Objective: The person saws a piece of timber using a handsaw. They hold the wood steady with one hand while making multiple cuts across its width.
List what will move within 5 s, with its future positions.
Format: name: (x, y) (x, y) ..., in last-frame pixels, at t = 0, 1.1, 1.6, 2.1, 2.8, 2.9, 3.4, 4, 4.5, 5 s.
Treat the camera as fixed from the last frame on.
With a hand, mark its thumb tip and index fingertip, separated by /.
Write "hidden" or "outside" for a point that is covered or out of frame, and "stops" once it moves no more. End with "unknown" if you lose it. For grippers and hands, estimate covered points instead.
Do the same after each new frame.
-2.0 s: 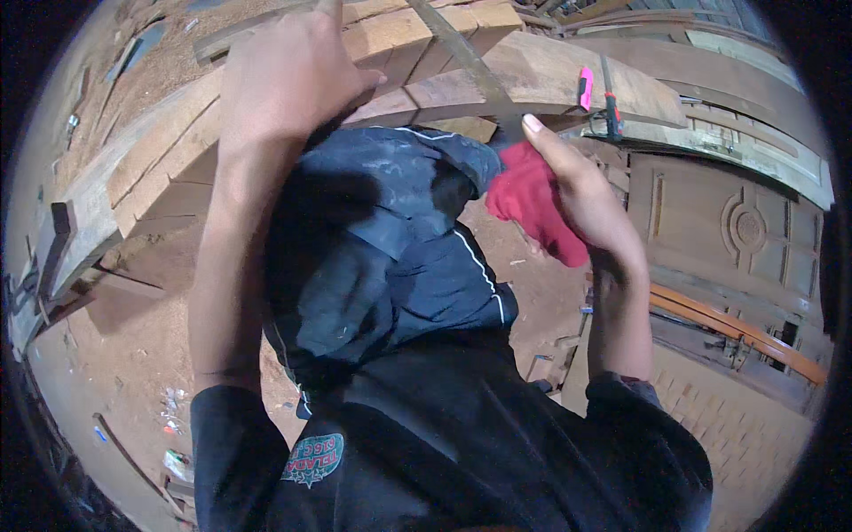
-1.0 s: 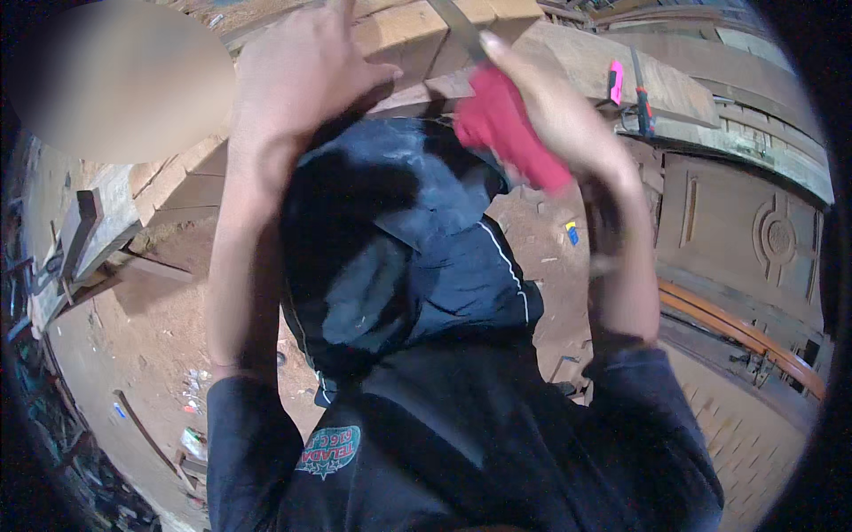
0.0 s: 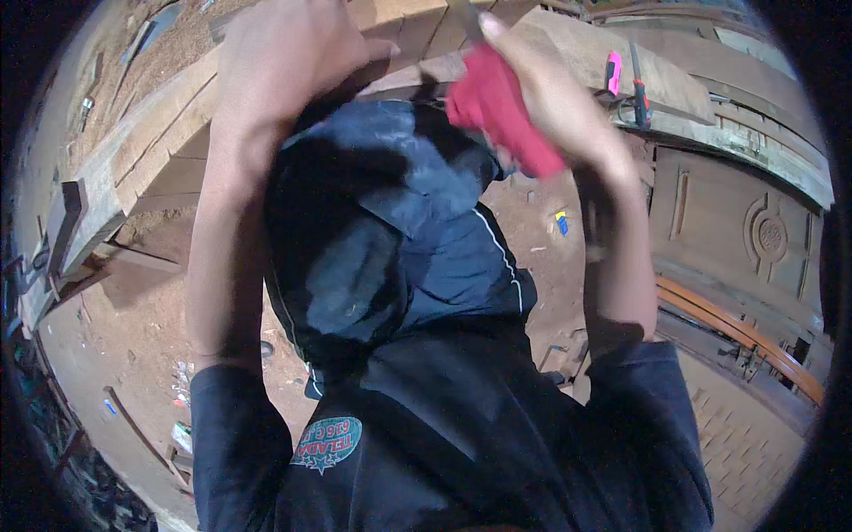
handsaw with red cloth-wrapped handle: (470, 29) (472, 23) (460, 15) (492, 47) (460, 2) (493, 26) (508, 55) (455, 9) (447, 8) outside
timber block with saw cuts: (319, 51) (308, 62) (300, 65) (298, 67) (289, 73) (287, 71) (293, 68) (287, 68) (307, 61) (315, 63)
left hand: (384, 42)/outside (381, 33)/outside (364, 30)/(317, 1) (373, 36)/(320, 4) (346, 30)/(311, 3) (348, 27)/(319, 7) (360, 35)/(316, 10) (354, 37)/(311, 6) (376, 51)/outside (378, 63)/outside
right hand: (488, 38)/(484, 94) (493, 17)/(483, 82) (478, 31)/(476, 93) (511, 39)/(503, 103) (476, 2)/(474, 48) outside/(495, 51) (524, 40)/(508, 92) (476, 13)/(467, 69) outside/(455, 76) outside/(462, 59)

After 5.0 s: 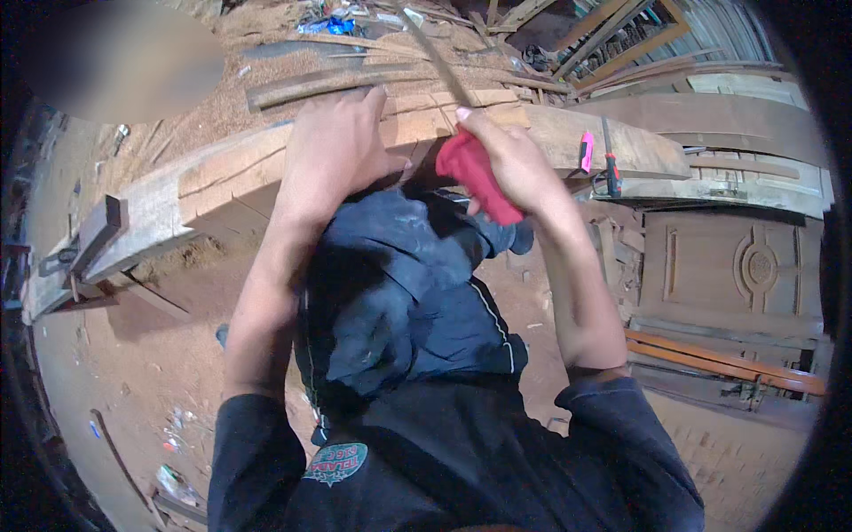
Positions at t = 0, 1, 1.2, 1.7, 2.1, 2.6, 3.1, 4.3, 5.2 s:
handsaw with red cloth-wrapped handle: (461, 101) (545, 88) (551, 93) (550, 91) (552, 93) (563, 114) (497, 131) (507, 158) (532, 86)
timber block with saw cuts: (349, 153) (366, 144) (370, 146) (366, 146) (365, 145) (363, 147) (368, 144) (360, 147) (348, 144)
left hand: (397, 157)/(376, 100) (385, 168)/(357, 112) (387, 170)/(360, 115) (388, 173)/(363, 119) (388, 171)/(361, 114) (391, 165)/(361, 116) (392, 166)/(365, 108) (390, 158)/(363, 108) (390, 162)/(356, 106)
right hand: (465, 104)/(459, 158) (526, 105)/(525, 103) (531, 107)/(529, 101) (529, 109)/(529, 101) (532, 107)/(538, 108) (561, 139)/(552, 128) (510, 175)/(515, 130) (517, 192)/(519, 148) (530, 142)/(537, 111)

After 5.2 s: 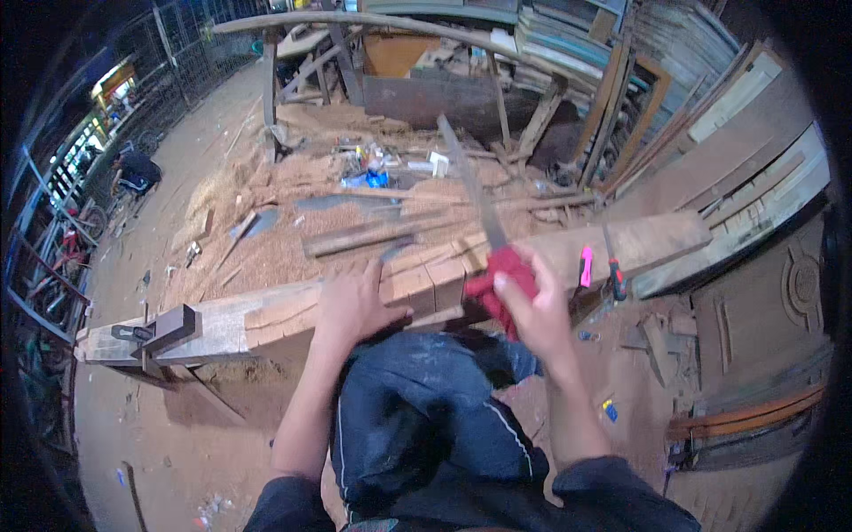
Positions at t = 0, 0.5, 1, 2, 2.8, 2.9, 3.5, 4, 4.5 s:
handsaw with red cloth-wrapped handle: (495, 234) (530, 270) (508, 320) (570, 330) (615, 335) (508, 335) (518, 329) (504, 337) (518, 334)
left hand: (406, 311)/(377, 268) (385, 331)/(367, 301) (368, 382)/(337, 352) (330, 385)/(349, 378) (341, 364)/(344, 354) (350, 363)/(352, 353) (300, 367)/(291, 350) (259, 343)/(241, 311) (247, 309)/(253, 294)
right hand: (499, 283)/(506, 253) (519, 344)/(523, 300) (521, 349)/(506, 349) (525, 377)/(509, 371) (551, 372)/(538, 359) (549, 369)/(538, 358) (533, 370)/(524, 362) stops

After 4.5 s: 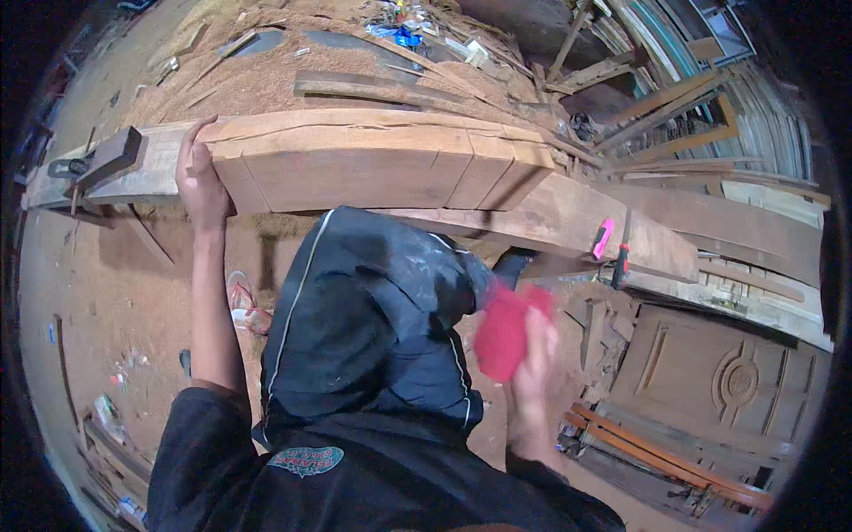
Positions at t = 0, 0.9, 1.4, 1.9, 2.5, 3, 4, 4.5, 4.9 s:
handsaw with red cloth-wrapped handle: (524, 277) (509, 282) (490, 277) (529, 296) (510, 269) (541, 280) (496, 262) (468, 268) (458, 272)
timber block with saw cuts: (378, 160) (374, 165) (406, 163) (417, 167) (409, 159) (410, 156) (408, 142) (407, 157) (403, 164)
left hand: (200, 139)/(215, 120) (214, 158)/(218, 132) (259, 154)/(258, 124) (274, 153)/(271, 124) (238, 165)/(243, 140) (237, 152)/(245, 134) (259, 109)/(264, 115) (250, 106)/(256, 123) (248, 120)/(256, 138)
right hand: (531, 320)/(517, 302) (522, 340)/(505, 328) (501, 334)/(485, 321) (514, 325)/(497, 312) (507, 316)/(490, 301) (513, 305)/(494, 288) (477, 303)/(472, 281) (464, 317)/(454, 301) (460, 322)/(445, 301)

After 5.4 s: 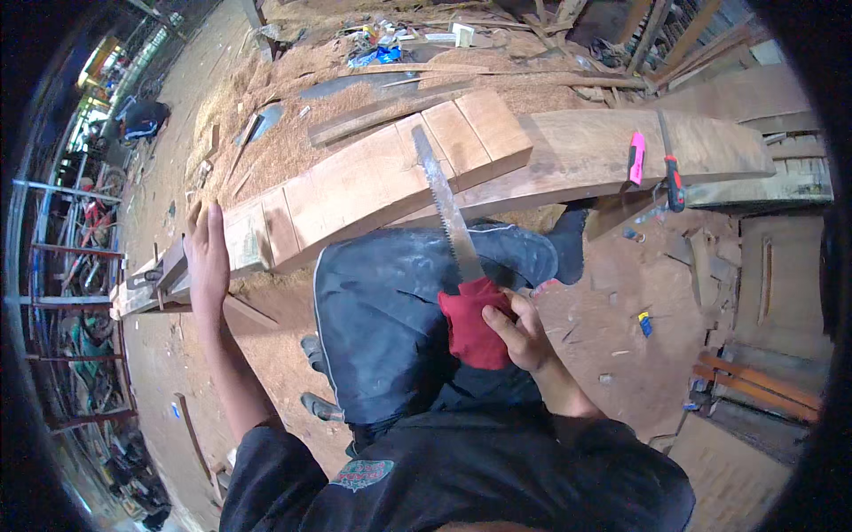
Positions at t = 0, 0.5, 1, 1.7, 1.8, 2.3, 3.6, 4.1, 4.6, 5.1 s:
handsaw with red cloth-wrapped handle: (467, 261) (492, 223) (514, 223) (506, 231) (543, 224) (526, 225) (490, 207) (521, 214) (477, 241) (495, 251)
timber block with saw cuts: (391, 176) (373, 176) (381, 171) (386, 171) (394, 168) (395, 169) (398, 173) (398, 173) (404, 165) (401, 165)
left hand: (225, 208)/(217, 207) (286, 225)/(252, 215) (303, 211)/(268, 196) (304, 209)/(271, 192) (308, 206)/(273, 190) (356, 179)/(316, 147) (465, 285)/(455, 249) (461, 261)/(444, 237) (315, 198)/(288, 174) (321, 194)/(297, 172)
right hand: (482, 310)/(471, 291) (511, 262)/(495, 255) (519, 275)/(505, 265) (524, 281)/(513, 273) (528, 281)/(515, 270) (537, 274)/(524, 264) (465, 273)/(441, 256) (521, 260)/(503, 251) (486, 301)/(478, 291) (490, 305)/(480, 297)

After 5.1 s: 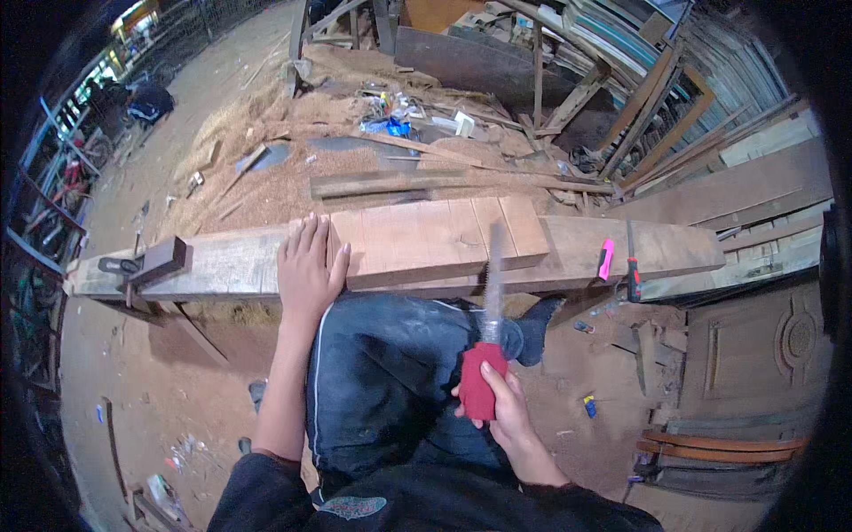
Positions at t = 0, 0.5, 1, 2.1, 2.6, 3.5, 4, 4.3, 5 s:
handsaw with red cloth-wrapped handle: (490, 325) (538, 327) (549, 327) (498, 305) (472, 264) (469, 259) (471, 265) (482, 310) (470, 256)
left hand: (341, 247)/(322, 219) (347, 248)/(324, 221) (361, 225)/(340, 202) (369, 228)/(345, 206) (441, 274)/(419, 205) (432, 268)/(419, 199) (431, 266)/(418, 199) (444, 268)/(415, 201) (431, 268)/(417, 194)
right hand: (483, 369)/(470, 363) (506, 364)/(490, 357) (525, 363)/(513, 352) (498, 356)/(518, 311) (478, 311)/(489, 259) (470, 304)/(482, 249) (473, 313)/(480, 253) (485, 370)/(496, 307) (467, 313)/(481, 258)

